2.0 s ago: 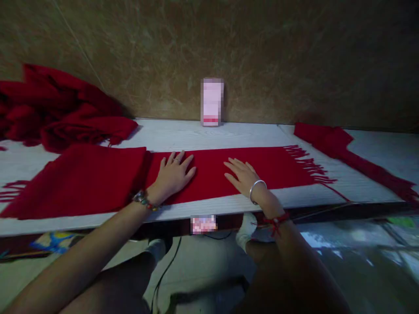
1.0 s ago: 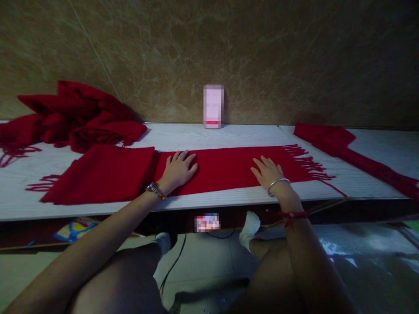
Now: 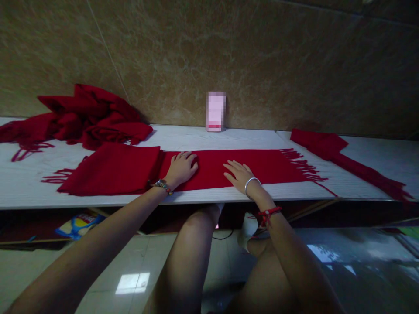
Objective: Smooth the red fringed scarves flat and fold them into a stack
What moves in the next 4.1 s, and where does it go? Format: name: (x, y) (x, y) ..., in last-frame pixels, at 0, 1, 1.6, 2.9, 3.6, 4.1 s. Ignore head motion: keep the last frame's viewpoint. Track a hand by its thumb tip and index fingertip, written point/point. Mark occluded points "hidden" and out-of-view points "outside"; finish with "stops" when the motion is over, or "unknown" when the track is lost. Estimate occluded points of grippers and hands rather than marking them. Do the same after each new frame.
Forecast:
left hand: (195, 162)/(196, 156) (195, 162)/(195, 156) (195, 162)/(196, 156) (194, 165)/(190, 157) (203, 170)/(202, 160) (199, 172)/(194, 161)
right hand: (224, 173)/(221, 165) (225, 173)/(222, 165) (224, 172)/(221, 164) (217, 169)/(216, 158) (217, 173)/(215, 162) (275, 167)/(275, 160)

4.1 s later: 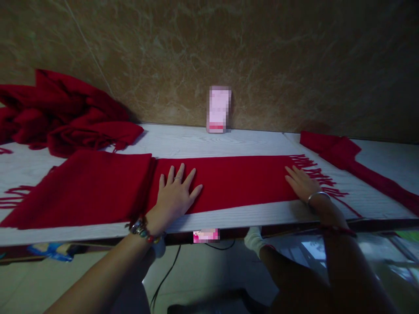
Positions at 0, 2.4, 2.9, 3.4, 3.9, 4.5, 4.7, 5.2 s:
red fringed scarf: (192, 185) (192, 185) (184, 188) (185, 191) (184, 198) (179, 192) (174, 190) (164, 191)
left hand: (199, 185)/(192, 170) (126, 181)/(136, 162) (189, 166)/(193, 159) (175, 167)/(178, 168) (171, 182)/(175, 173) (144, 170)/(138, 152) (124, 178)/(133, 158) (30, 120)/(29, 100)
right hand: (285, 177)/(283, 168) (207, 188)/(204, 174) (261, 167)/(254, 161) (283, 172)/(280, 175) (292, 195)/(282, 195) (251, 188)/(240, 175) (189, 190)/(180, 171) (182, 190)/(176, 177)

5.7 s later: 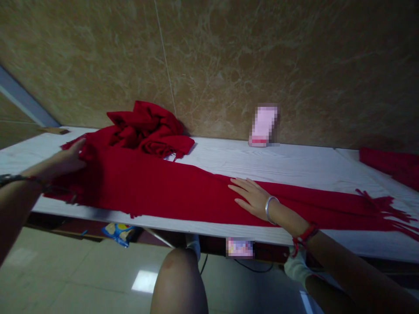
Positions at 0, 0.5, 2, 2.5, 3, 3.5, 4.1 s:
red fringed scarf: (210, 196) (203, 195) (221, 193) (222, 193) (226, 198) (227, 202) (229, 202)
right hand: (234, 199)/(226, 187) (244, 191)/(234, 181) (297, 205)/(275, 195) (295, 200)/(279, 187) (313, 202)/(291, 190) (312, 214)/(288, 207) (311, 220)/(282, 214)

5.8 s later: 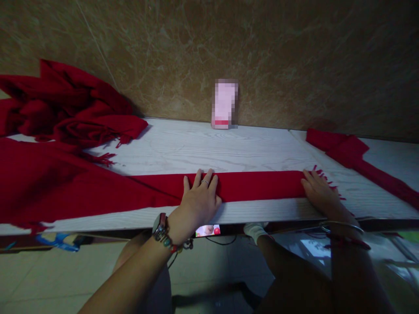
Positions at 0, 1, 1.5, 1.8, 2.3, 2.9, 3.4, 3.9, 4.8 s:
left hand: (216, 194)/(216, 177) (240, 203)/(241, 186) (240, 204)/(242, 187) (240, 203)/(242, 186) (237, 205)/(241, 190) (245, 197)/(247, 182) (245, 194)/(242, 176) (234, 193)/(231, 176) (231, 193)/(228, 175)

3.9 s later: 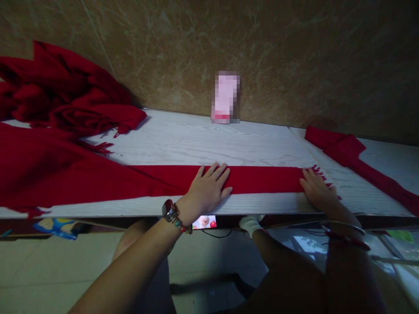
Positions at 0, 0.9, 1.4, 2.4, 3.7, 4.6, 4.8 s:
left hand: (231, 186)/(228, 170) (228, 186)/(226, 169) (228, 186)/(225, 169) (227, 186)/(224, 169) (229, 192)/(226, 173) (237, 187)/(233, 170) (223, 189)/(220, 170)
right hand: (298, 183)/(292, 177) (253, 178)/(246, 166) (287, 175)/(284, 167) (262, 177)/(255, 166) (234, 180)/(230, 167) (258, 174)/(250, 162) (259, 173)/(252, 162)

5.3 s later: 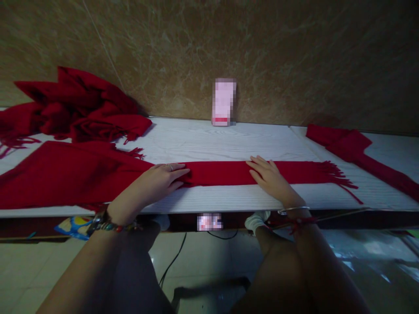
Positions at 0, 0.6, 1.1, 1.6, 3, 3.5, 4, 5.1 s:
left hand: (183, 179)/(191, 171) (165, 174)/(176, 168) (152, 172)/(165, 168) (159, 177)/(170, 170) (173, 185)/(181, 172) (183, 180)/(193, 177) (185, 180)/(196, 180) (194, 177)/(200, 174)
right hand: (250, 171)/(241, 163) (217, 181)/(200, 176) (225, 179)/(201, 173) (221, 182)/(203, 177) (222, 181)/(204, 177) (227, 186)/(217, 178) (227, 184)/(216, 179) (220, 178)/(207, 173)

